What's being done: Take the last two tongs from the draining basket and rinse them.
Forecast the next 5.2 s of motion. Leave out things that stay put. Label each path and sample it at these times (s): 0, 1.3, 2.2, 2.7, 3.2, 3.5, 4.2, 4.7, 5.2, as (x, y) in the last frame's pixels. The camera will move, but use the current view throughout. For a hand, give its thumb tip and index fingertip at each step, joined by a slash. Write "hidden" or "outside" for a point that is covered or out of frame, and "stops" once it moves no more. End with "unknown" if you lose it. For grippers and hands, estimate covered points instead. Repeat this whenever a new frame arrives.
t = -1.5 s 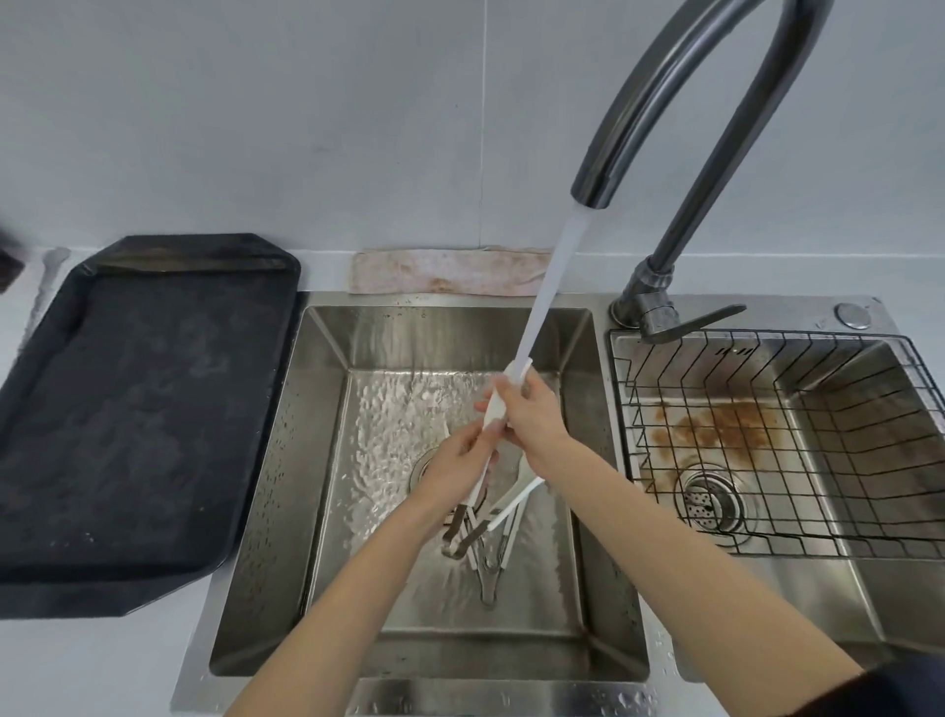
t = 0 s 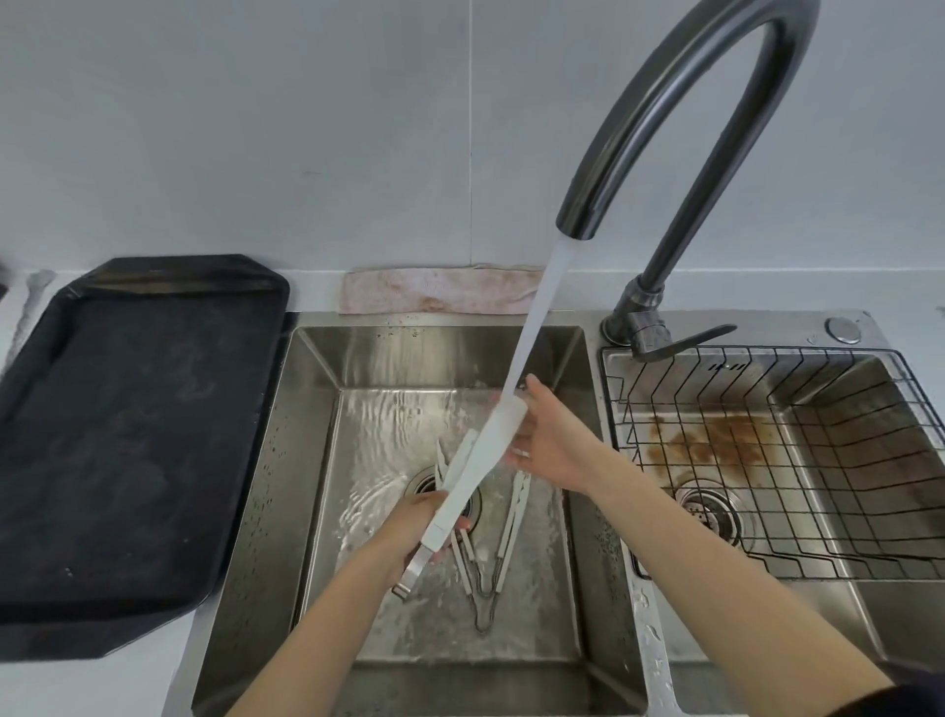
white tongs: (465, 485) (481, 521) hidden hidden hidden hidden hidden hidden hidden
bunch of nested white tongs: (484, 525) (484, 525) (482, 526) (477, 512) (477, 501) (475, 486) (451, 465) (447, 479) (502, 508)
left hand: (453, 500)/(467, 503) (451, 530)/(447, 517) (457, 558)/(447, 558) (469, 517)/(438, 522) (472, 516)/(471, 506) (468, 499)/(468, 494) (444, 447)/(440, 455) (443, 462)/(438, 437) (493, 404)/(489, 393)
right hand: (516, 384)/(490, 404) (507, 534)/(520, 514) (511, 559)/(527, 537) (498, 519)/(536, 507) (495, 520)/(525, 511) (494, 495)/(519, 490) (482, 395)/(487, 387) (472, 416)/(478, 397) (535, 456)/(549, 452)

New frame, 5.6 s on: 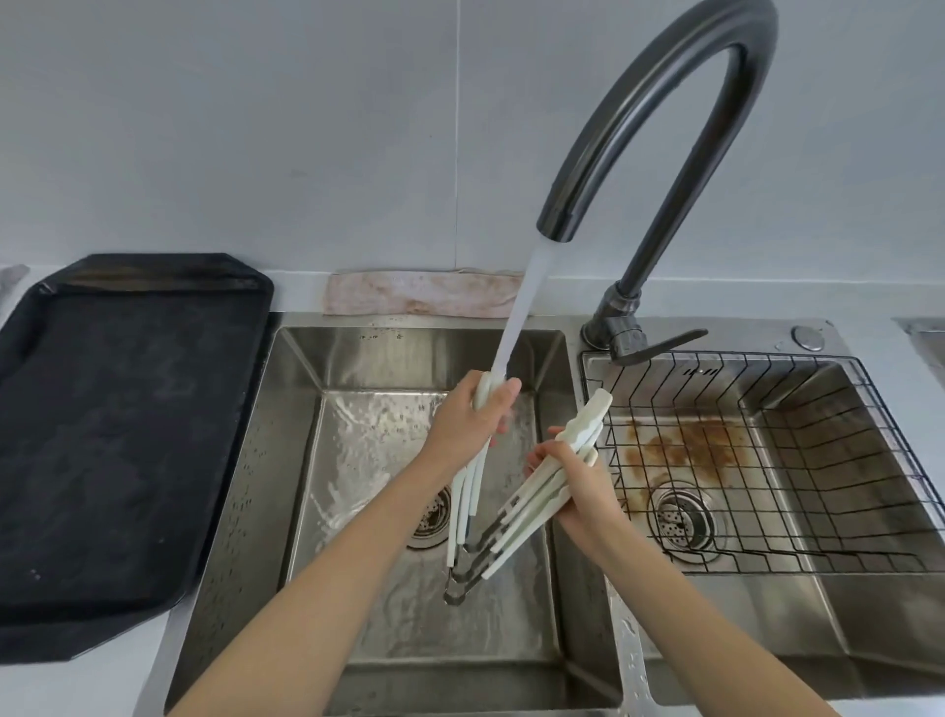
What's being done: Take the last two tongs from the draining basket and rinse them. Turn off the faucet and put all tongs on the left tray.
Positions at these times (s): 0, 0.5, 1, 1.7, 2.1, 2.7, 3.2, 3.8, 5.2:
bunch of nested white tongs: (509, 485) (468, 470) (448, 461) (455, 463) (458, 458) (464, 450) (448, 453) (313, 409) (167, 388)
left hand: (517, 373)/(513, 389) (432, 399)/(432, 405) (409, 424)/(404, 427) (420, 407)/(413, 415) (422, 409)/(415, 414) (433, 412)/(428, 424) (425, 416)/(399, 406) (298, 396)/(276, 386) (150, 380)/(116, 355)
right hand: (534, 446)/(543, 434) (484, 394)/(494, 404) (462, 372)/(463, 382) (675, 322)/(666, 327) (618, 332)/(621, 344) (483, 438)/(486, 424) (476, 437)/(491, 462) (345, 384)/(351, 403) (198, 374)/(237, 319)

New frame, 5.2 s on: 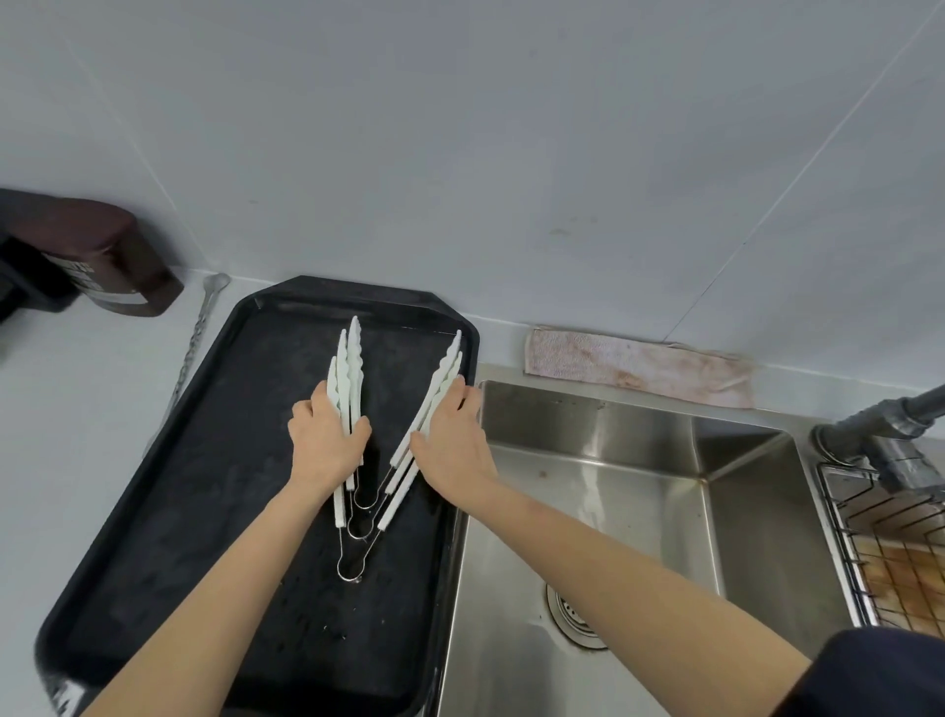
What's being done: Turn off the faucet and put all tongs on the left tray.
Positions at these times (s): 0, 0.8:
left hand: (363, 424)/(325, 389) (354, 420)/(336, 373)

